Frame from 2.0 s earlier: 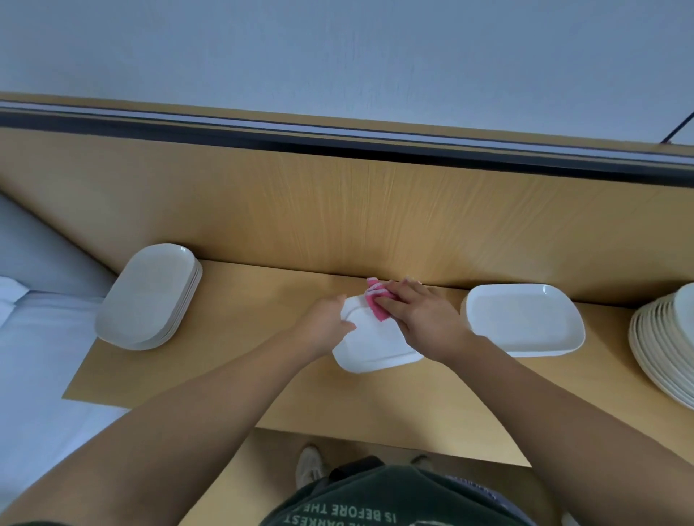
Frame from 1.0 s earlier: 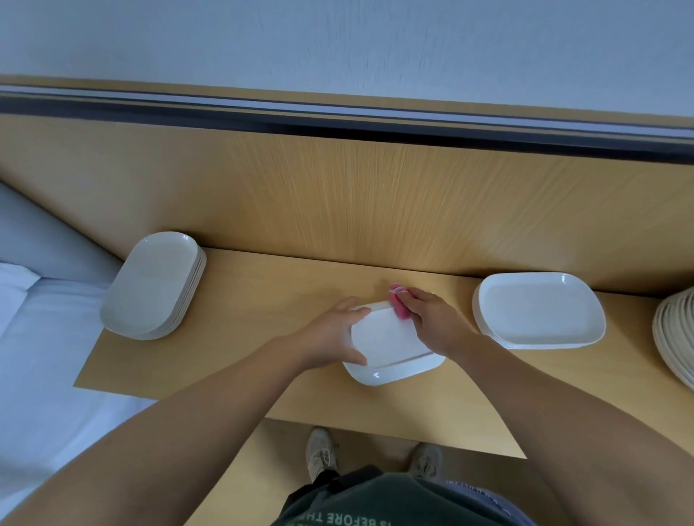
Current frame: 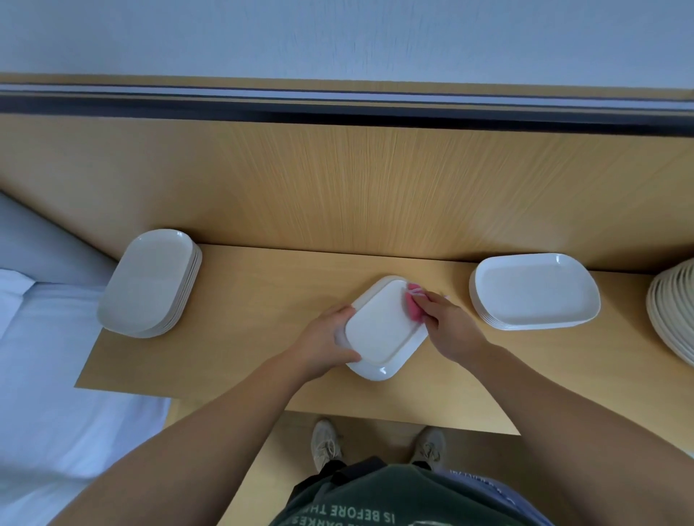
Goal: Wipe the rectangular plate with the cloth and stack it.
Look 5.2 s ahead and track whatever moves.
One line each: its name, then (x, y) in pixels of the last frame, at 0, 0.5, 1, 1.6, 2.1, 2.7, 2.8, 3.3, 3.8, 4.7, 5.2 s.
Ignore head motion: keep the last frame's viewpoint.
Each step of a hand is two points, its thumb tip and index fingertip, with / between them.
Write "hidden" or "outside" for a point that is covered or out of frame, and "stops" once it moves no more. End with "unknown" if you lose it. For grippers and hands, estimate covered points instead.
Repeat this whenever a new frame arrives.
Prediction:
pink cloth: (414, 303) (406, 323) (396, 333) (405, 306) (388, 319) (401, 281) (406, 285) (416, 302) (411, 282) (245, 298) (240, 289)
white rectangular plate: (385, 328) (388, 322) (393, 318) (390, 322) (399, 316) (391, 315) (390, 313) (389, 301) (347, 276) (167, 292) (169, 280)
left hand: (359, 355)/(358, 310) (369, 353)/(357, 306) (373, 353)/(362, 304) (370, 351)/(357, 304) (376, 347)/(364, 300) (373, 343)/(358, 298) (372, 343)/(359, 298) (382, 335)/(372, 301) (344, 316)/(346, 299) (128, 343)/(147, 314) (137, 332)/(153, 308)
right hand: (428, 313)/(409, 298) (407, 337)/(397, 316) (399, 353)/(381, 333) (401, 332)/(385, 311) (386, 337)/(365, 317) (404, 292)/(392, 274) (411, 299)/(400, 278) (430, 315)/(409, 295) (429, 293)/(407, 273) (268, 308)/(239, 294) (263, 301)/(236, 286)

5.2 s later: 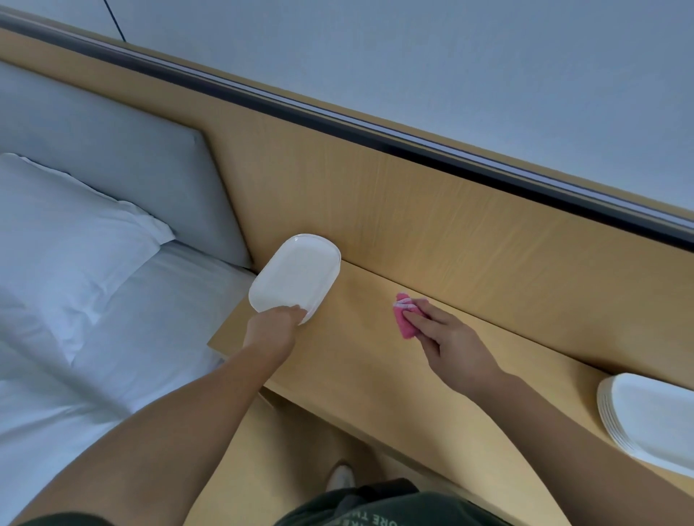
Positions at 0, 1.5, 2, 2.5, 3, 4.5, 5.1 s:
pink cloth: (407, 316) outside outside outside (600, 366) (492, 365) (477, 367)
white rectangular plate: (295, 278) hidden hidden (279, 273) stops
white rectangular plate: (657, 420) (638, 418) (639, 415) (604, 397) (497, 379) (492, 389) (492, 389)
left hand: (288, 317)/(301, 301) (619, 393)/(603, 374) (608, 388)/(606, 377) (569, 359)/(573, 354) (460, 341)/(466, 335) (457, 396)/(456, 336) (456, 394)/(455, 336)
right hand: (423, 334)/(406, 312) outside outside outside (606, 383)/(597, 352) (468, 383)/(469, 346) (467, 398)/(447, 362)

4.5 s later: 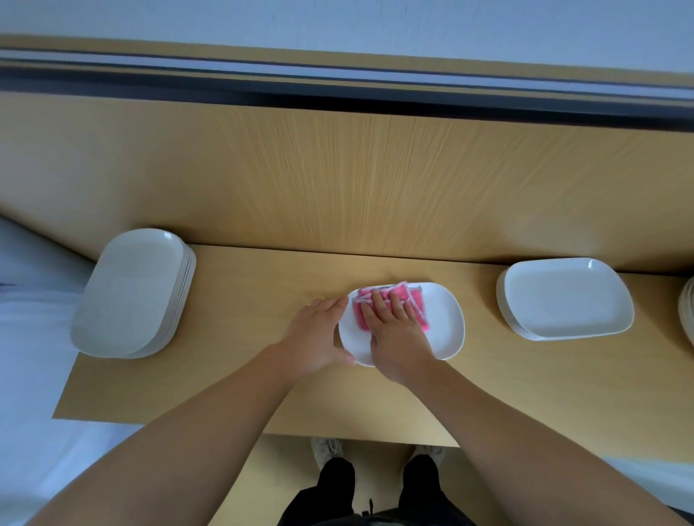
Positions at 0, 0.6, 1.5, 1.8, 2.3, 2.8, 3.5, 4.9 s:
pink cloth: (390, 305) (374, 316) (417, 344) (402, 306) (429, 305) (435, 347) (463, 339) (422, 279)
white rectangular plate: (402, 323) (402, 323) (400, 324) (401, 326) (400, 323) (400, 324) (405, 317) (419, 315)
left hand: (360, 356)/(347, 288) (358, 354)/(346, 290) (353, 353)/(351, 298) (357, 367)/(359, 332) (368, 353)/(364, 337) (366, 352)/(362, 337) (350, 357)/(357, 360) (389, 304)/(379, 274)
right hand: (371, 333)/(364, 293) (370, 353)/(343, 322) (435, 365)/(395, 359) (428, 328)/(398, 319) (441, 330)/(414, 301) (441, 370)/(417, 352) (486, 349)/(458, 341) (449, 303)/(413, 282)

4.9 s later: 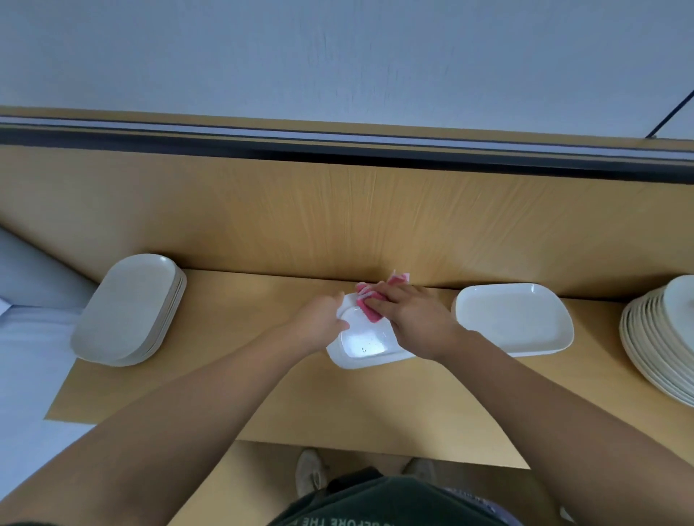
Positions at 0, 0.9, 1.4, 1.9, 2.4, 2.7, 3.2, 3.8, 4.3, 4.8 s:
pink cloth: (375, 298) (401, 319) (402, 319) (407, 321) (419, 336) (409, 348) (391, 363) (408, 318) (386, 345) (391, 314)
white rectangular plate: (374, 331) (372, 348) (379, 352) (385, 357) (383, 356) (386, 346) (384, 341) (385, 344) (390, 338) (384, 337)
left hand: (346, 319)/(341, 295) (339, 338)/(345, 309) (350, 382)/(348, 325) (360, 392)/(357, 357) (362, 387)/(352, 330) (367, 383)/(356, 332) (364, 380)/(362, 334) (365, 381)/(360, 330) (369, 376)/(358, 328) (365, 369)/(355, 314)
right hand: (399, 320)/(367, 301) (415, 332)/(393, 310) (413, 329)/(391, 309) (424, 335)/(402, 311) (416, 352)/(405, 326) (403, 364)/(398, 338) (390, 400)/(372, 368) (413, 335)/(395, 311) (384, 373)/(356, 349) (392, 329)/(369, 318)

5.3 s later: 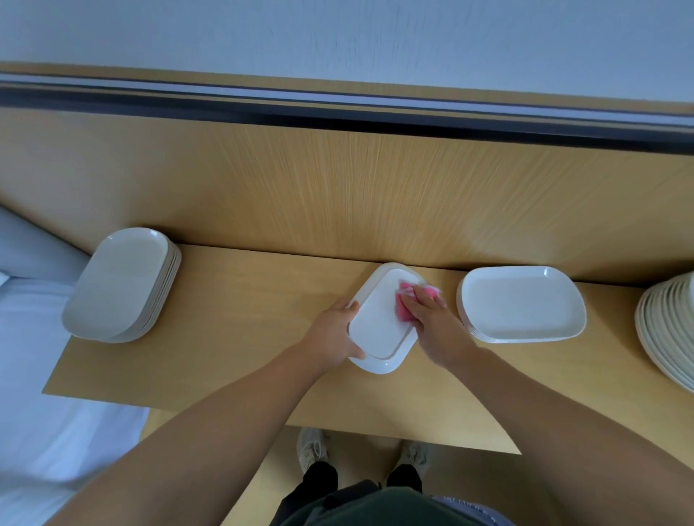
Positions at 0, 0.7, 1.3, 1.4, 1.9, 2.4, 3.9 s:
pink cloth: (412, 300) (416, 299) (332, 301) (311, 300) (228, 296) (207, 298) (579, 325)
white rectangular plate: (385, 318) (372, 297) (238, 267) (219, 270) (142, 287) (146, 278) hidden
left hand: (365, 356)/(355, 300) (355, 343)/(359, 323) (218, 345)/(233, 321) (194, 355)/(209, 330) (104, 374)/(118, 341) (100, 347)/(127, 312) (461, 286)/(453, 266)
right hand: (417, 316)/(399, 291) (430, 313)/(408, 288) (353, 311)/(319, 296) (332, 309)/(298, 294) (252, 305)/(215, 293) (230, 308)/(194, 294) (588, 340)/(571, 315)

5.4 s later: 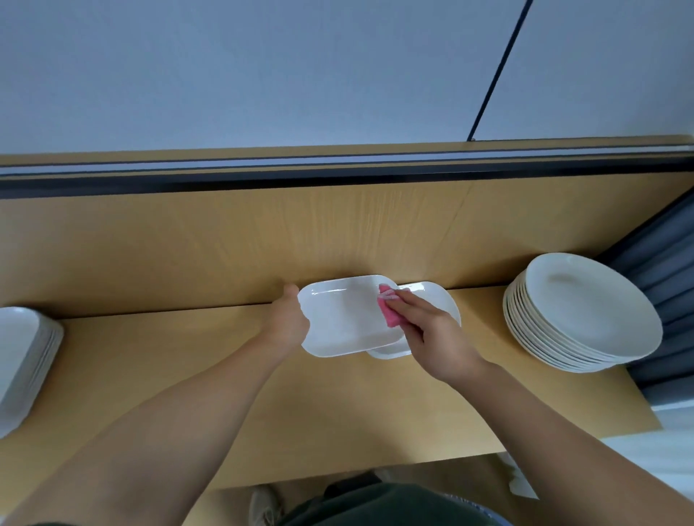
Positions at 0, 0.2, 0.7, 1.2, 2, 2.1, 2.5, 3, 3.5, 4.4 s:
pink cloth: (390, 306) (348, 313) (275, 340) (263, 339) (269, 349) (253, 350) (230, 357) (227, 386) (281, 390) (292, 374)
white rectangular plate: (351, 316) (312, 332) (260, 372) (259, 370) (257, 370) (257, 371) (257, 369) (256, 370) (255, 371) (262, 371)
left hand: (288, 316)/(296, 304) (244, 332)/(254, 317) (193, 369)/(204, 349) (203, 356)/(202, 342) (213, 408)/(205, 344) (212, 407)/(204, 344) (211, 407)/(207, 344) (211, 404)/(205, 341) (208, 407)/(207, 342) (221, 405)/(230, 371)
right hand: (404, 316)/(383, 296) (361, 324)/(340, 304) (287, 349)/(265, 332) (275, 344)/(257, 336) (249, 368)/(257, 337) (231, 374)/(242, 340) (224, 397)/(207, 357) (222, 415)/(205, 389) (302, 401)/(265, 397) (300, 400)/(281, 368)

